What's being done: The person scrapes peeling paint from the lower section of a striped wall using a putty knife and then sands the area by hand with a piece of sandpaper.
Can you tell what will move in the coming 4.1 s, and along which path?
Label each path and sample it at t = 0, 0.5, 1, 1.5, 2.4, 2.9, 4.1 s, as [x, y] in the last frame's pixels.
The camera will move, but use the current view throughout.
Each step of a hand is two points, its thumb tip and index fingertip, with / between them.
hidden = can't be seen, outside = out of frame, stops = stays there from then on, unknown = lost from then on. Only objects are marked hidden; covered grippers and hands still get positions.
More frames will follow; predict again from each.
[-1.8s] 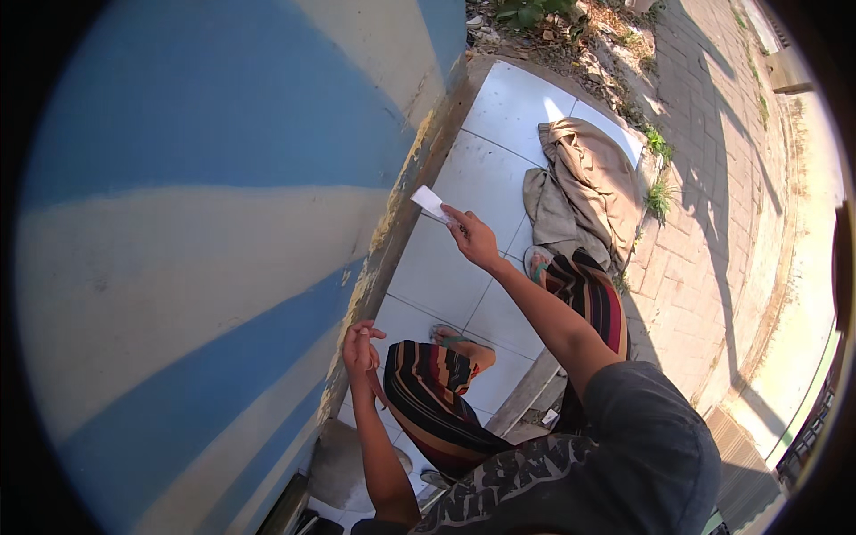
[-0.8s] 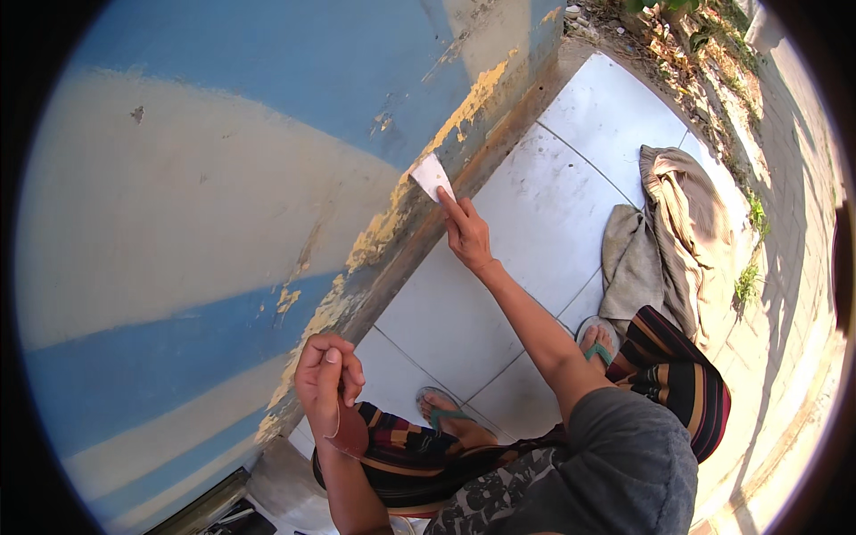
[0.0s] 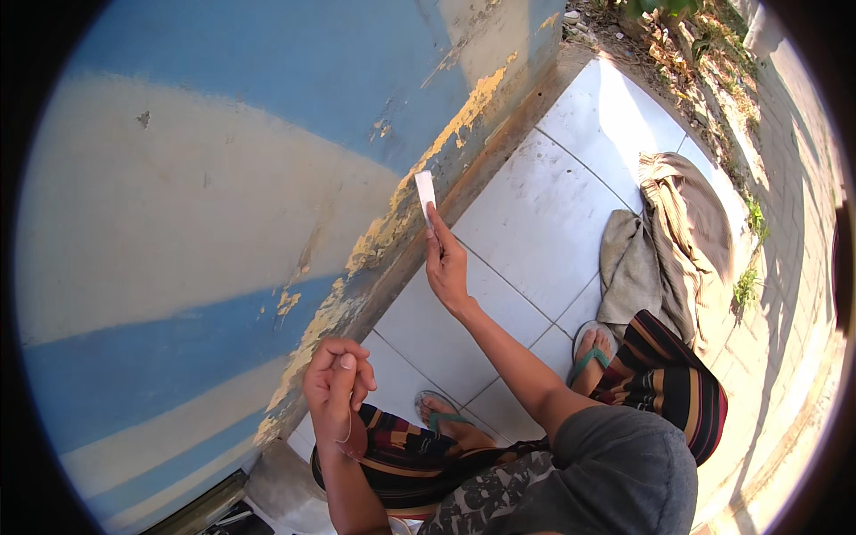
metal putty knife: [429, 207] [449, 177] [449, 186] [442, 190] [448, 174] [460, 167] [457, 159]
piece of sandpaper: [353, 437] [373, 445] [363, 455] [361, 442] [367, 440] [371, 438] [378, 436]
left hand: [345, 349]/[359, 349] [378, 363]/[388, 363] [369, 371]/[380, 365] [369, 357]/[381, 354] [373, 358]/[383, 356] [381, 358]/[389, 354] [392, 362]/[395, 358]
right hand: [429, 227]/[430, 198] [445, 211]/[452, 185] [454, 211]/[447, 182] [440, 208]/[440, 178] [445, 203]/[447, 175] [454, 189]/[459, 165] [457, 173]/[458, 152]

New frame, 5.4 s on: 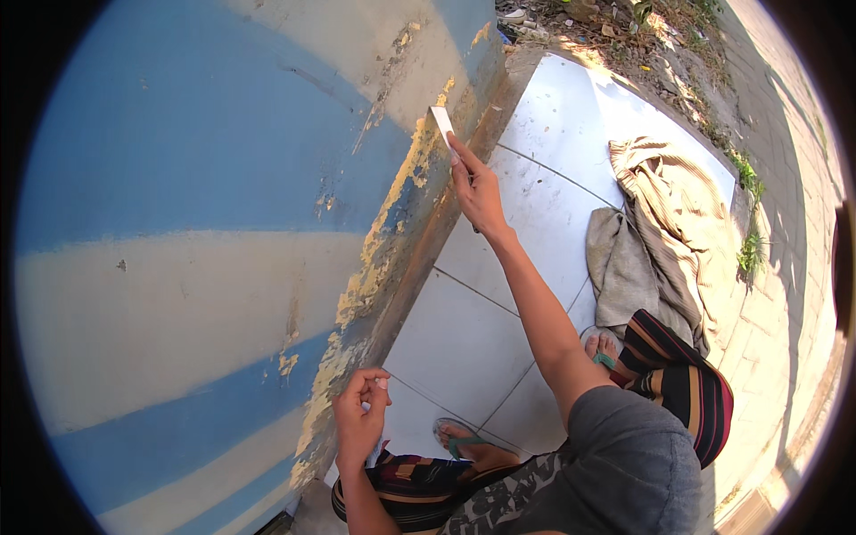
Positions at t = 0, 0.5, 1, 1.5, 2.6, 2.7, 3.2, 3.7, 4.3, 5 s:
metal putty knife: [449, 139] [469, 84] [451, 142] [442, 167] [433, 196] [423, 174] [428, 196] [436, 189] [423, 232] [418, 242]
piece of sandpaper: [376, 452] [387, 450] [391, 440] [403, 445] [395, 452] [394, 456] [396, 457] [408, 454] [413, 449] [405, 453]
left hand: [384, 381]/[387, 378] [402, 379]/[403, 374] [402, 379]/[402, 373] [411, 384]/[410, 377] [408, 391]/[404, 382] [405, 390]/[401, 380] [404, 399]/[401, 389] [421, 397]/[417, 386] [418, 392]/[412, 381] [412, 399]/[407, 388]
right hand: [455, 148]/[452, 123] [472, 115]/[468, 93] [457, 162]/[452, 136] [446, 191]/[440, 164] [438, 210]/[428, 185] [431, 202]/[421, 175] [432, 210]/[424, 185] [447, 213]/[433, 189] [433, 252]/[417, 231] [428, 260]/[412, 240]

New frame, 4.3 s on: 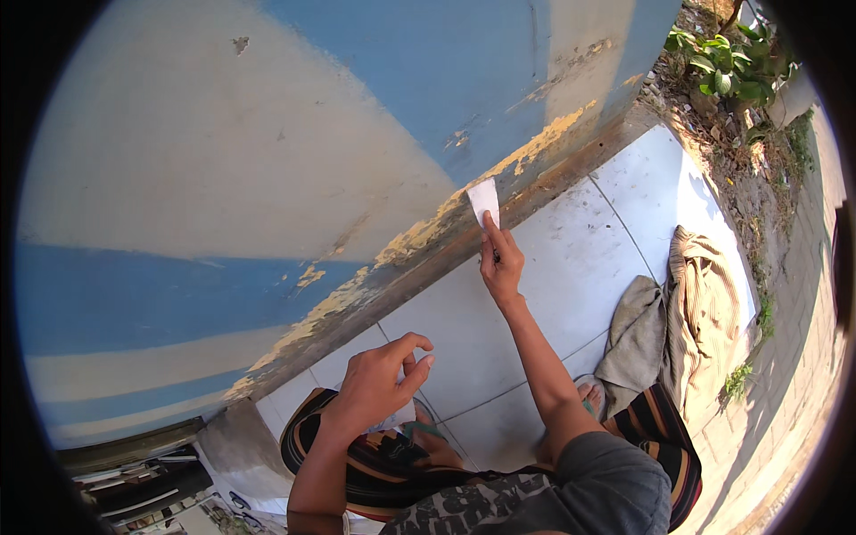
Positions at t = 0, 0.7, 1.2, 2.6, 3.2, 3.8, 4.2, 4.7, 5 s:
metal putty knife: [487, 214] [477, 220] [474, 220] [469, 227] [452, 264] [440, 267] [442, 260] [436, 261] [436, 271]
piece of sandpaper: [396, 417] [385, 419] [389, 414] [386, 417] [376, 430] [373, 445] [370, 509] [363, 483] outside
left hand: [427, 362]/[425, 349] [417, 367]/[415, 353] [422, 363]/[421, 349] [418, 368]/[416, 356] [408, 377]/[401, 365] [402, 393]/[398, 379] [381, 458]/[373, 443] [365, 438]/[357, 433] [410, 508]/[397, 508]
right hand: [484, 236]/[484, 210] [476, 242]/[475, 216] [473, 240]/[473, 216] [467, 246]/[466, 222] [452, 272]/[456, 247] [441, 275]/[443, 248] [440, 270]/[442, 243] [434, 272]/[435, 240] [457, 270]/[434, 260]

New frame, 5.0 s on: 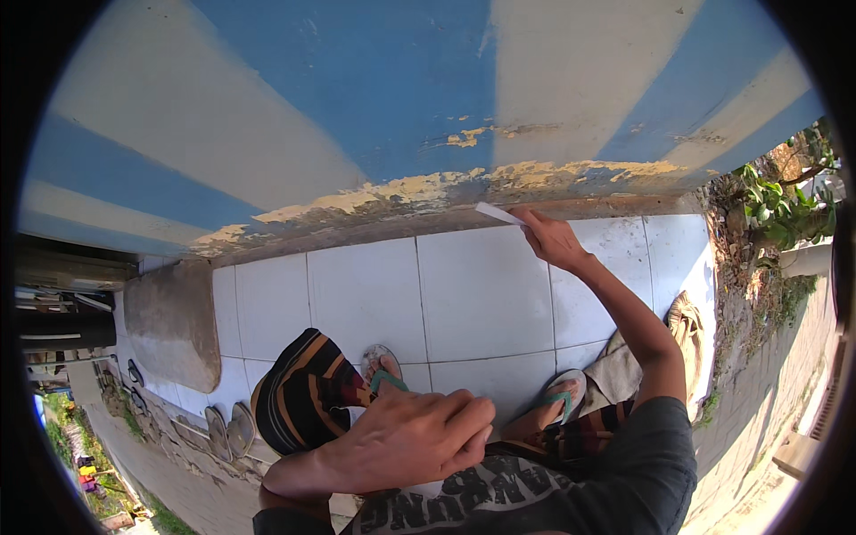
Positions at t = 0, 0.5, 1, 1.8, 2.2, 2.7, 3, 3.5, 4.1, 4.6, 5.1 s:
metal putty knife: [511, 218] [567, 187] [535, 183] [508, 186] [527, 190] [533, 167] [523, 157] [575, 134] [544, 141] [525, 153] [595, 146]
piece of sandpaper: [423, 487] [406, 464] [369, 445] [364, 473] [375, 463] [379, 414] [369, 425] [367, 440] [365, 457] stops
left hand: [477, 422]/[465, 419] [453, 405]/[442, 395] [387, 386]/[379, 370] [376, 417]/[367, 398] [394, 408]/[387, 388] [411, 365]/[402, 352] [396, 370]/[386, 358] [393, 387]/[382, 373] [390, 408]/[378, 391] [393, 412]/[381, 396] [388, 407]/[377, 391]
right hand: [528, 227]/[516, 207] [583, 197]/[572, 183] [556, 192]/[544, 181] [530, 194]/[521, 183] [547, 202]/[540, 187] [542, 180]/[538, 177] [539, 167]/[536, 167] [593, 140]/[587, 130] [570, 148]/[567, 141] [557, 152]/[549, 146] [589, 158]/[591, 154]

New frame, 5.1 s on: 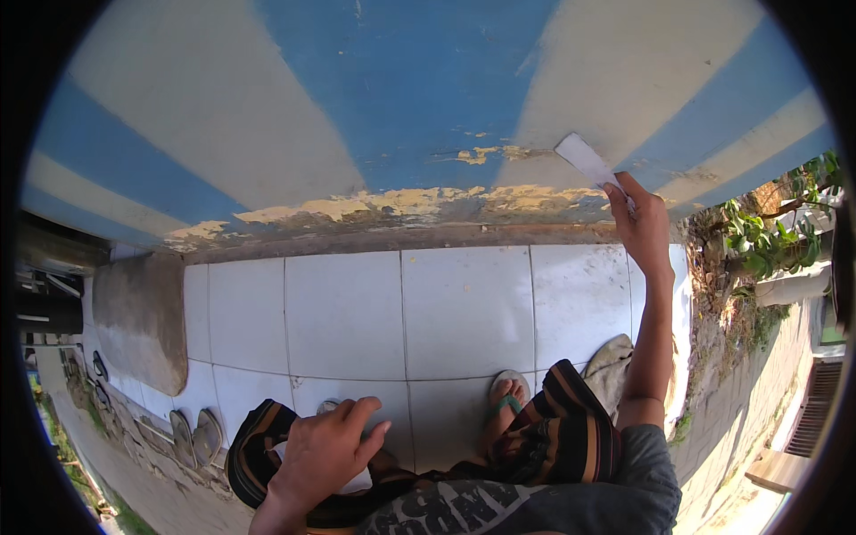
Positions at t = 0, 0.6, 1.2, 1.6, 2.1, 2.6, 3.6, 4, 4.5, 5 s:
metal putty knife: [602, 175] [573, 212] [600, 199] [605, 201] [602, 193] [621, 168] [611, 194] [615, 183] [614, 193] [620, 194]
piece of sandpaper: [354, 480] [346, 461] [339, 452] [344, 449] stops
left hand: [378, 426]/[367, 409] [369, 411]/[361, 394] [362, 397]/[356, 382] [372, 393]/[366, 378] [372, 388]/[364, 376] stops
right hand: [595, 186]/[596, 183] [578, 223]/[585, 198] [589, 209]/[603, 188] [593, 206]/[610, 186] [588, 204]/[607, 185] [605, 184]/[627, 166] [595, 203]/[615, 186] [599, 197]/[619, 178] [600, 200]/[620, 182] [607, 195]/[629, 180]

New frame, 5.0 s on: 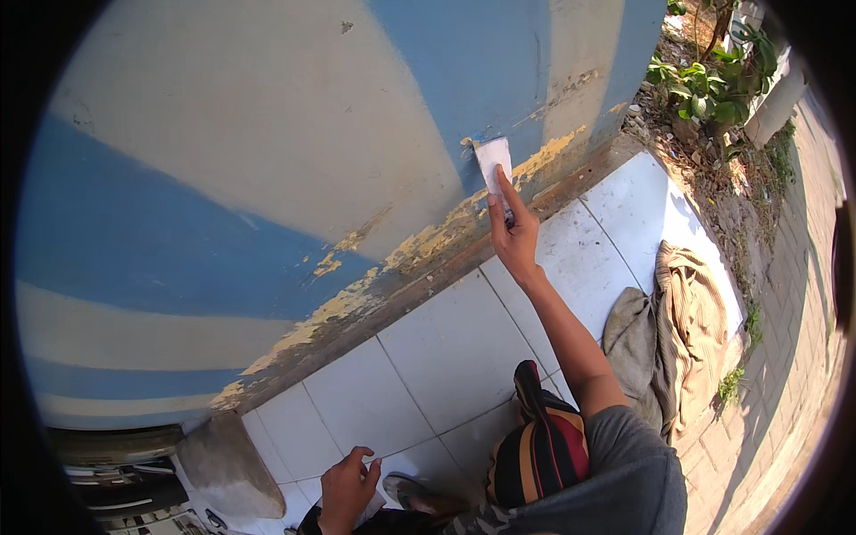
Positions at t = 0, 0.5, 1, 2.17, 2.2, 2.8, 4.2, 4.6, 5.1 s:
metal putty knife: [499, 177] [502, 171] [495, 145] [494, 160] [498, 168] [486, 156] [482, 161] [491, 179] [492, 178]
right hand: [489, 187]/[497, 156] [491, 188]/[496, 155] [489, 176]/[493, 140] [491, 184]/[491, 150] [491, 184]/[493, 150] [483, 182]/[482, 147] [482, 196]/[481, 162] [485, 202]/[487, 170] [491, 205]/[490, 171]

